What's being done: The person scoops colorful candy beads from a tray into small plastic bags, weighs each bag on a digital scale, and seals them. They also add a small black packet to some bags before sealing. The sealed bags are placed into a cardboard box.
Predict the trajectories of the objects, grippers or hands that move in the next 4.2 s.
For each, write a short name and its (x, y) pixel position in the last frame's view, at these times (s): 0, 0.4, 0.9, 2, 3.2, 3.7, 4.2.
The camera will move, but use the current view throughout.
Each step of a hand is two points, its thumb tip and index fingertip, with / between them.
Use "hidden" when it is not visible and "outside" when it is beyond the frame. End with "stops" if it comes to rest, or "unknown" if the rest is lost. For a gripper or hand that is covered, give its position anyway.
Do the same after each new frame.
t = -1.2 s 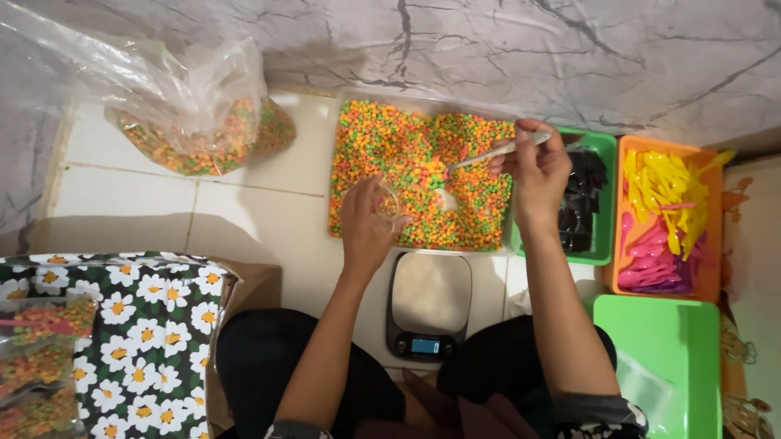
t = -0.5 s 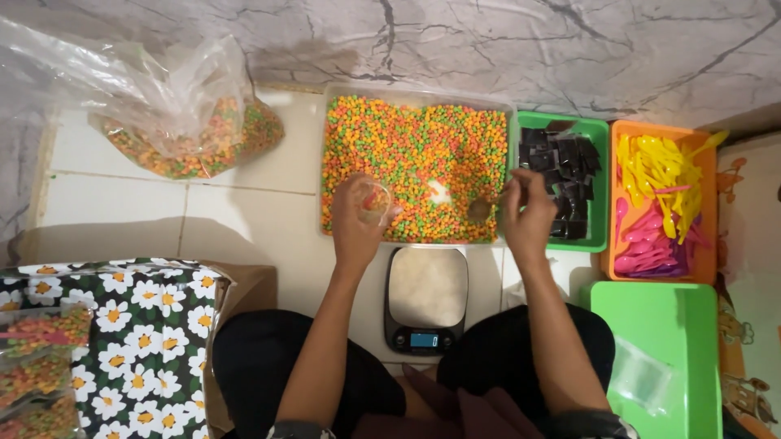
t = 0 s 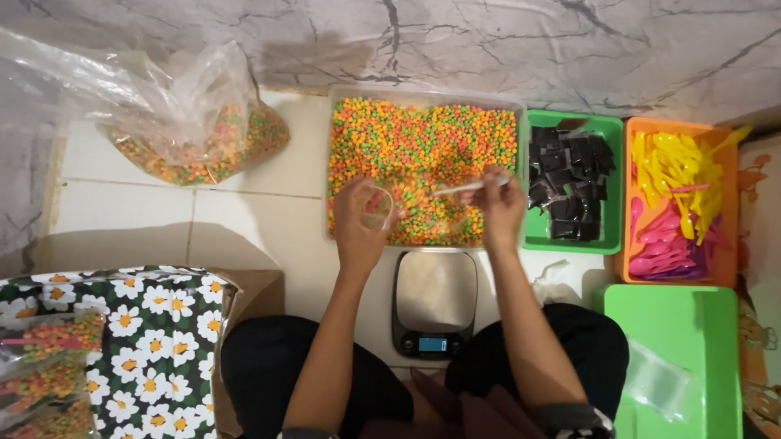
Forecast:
metal spoon: (451, 189) (439, 179) (523, 133) (417, 198) (460, 215) stops
small clear candy bag: (377, 209) (384, 206) (370, 204) (388, 209) outside (502, 398) (456, 318)
left hand: (407, 212)/(370, 183) (411, 209)/(373, 173) (387, 208)/(351, 167) (413, 215)/(372, 166) outside/(465, 319) (348, 314)/(348, 275) (376, 309)/(367, 285)
right hand: (491, 176)/(488, 170) (471, 163)/(468, 150) (547, 153)/(540, 141) (428, 208)/(432, 183) (468, 390)/(464, 382) (520, 313)/(517, 306) (483, 282)/(489, 278)

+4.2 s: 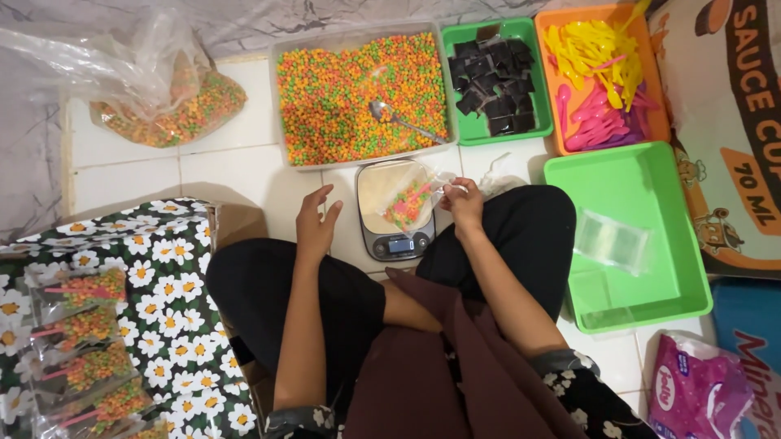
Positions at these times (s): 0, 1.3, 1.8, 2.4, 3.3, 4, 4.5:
small clear candy bag: (412, 200) (411, 203) (408, 213) (428, 191) (455, 124) (485, 112) (469, 172)
small black packet: hidden hidden hidden hidden hidden (521, 32) (480, 149)
left hand: (340, 202)/(331, 187) (343, 208)/(335, 193) (414, 249)/(409, 189) (447, 201)/(437, 170) (472, 128)/(461, 110) (507, 122)/(497, 91) (468, 201)/(488, 156)
right hand: (447, 185)/(452, 181) (457, 168)/(460, 164) (422, 217)/(418, 216) (488, 148)/(488, 133) (509, 52)/(513, 49) (531, 44)/(536, 34) (489, 145)/(492, 137)

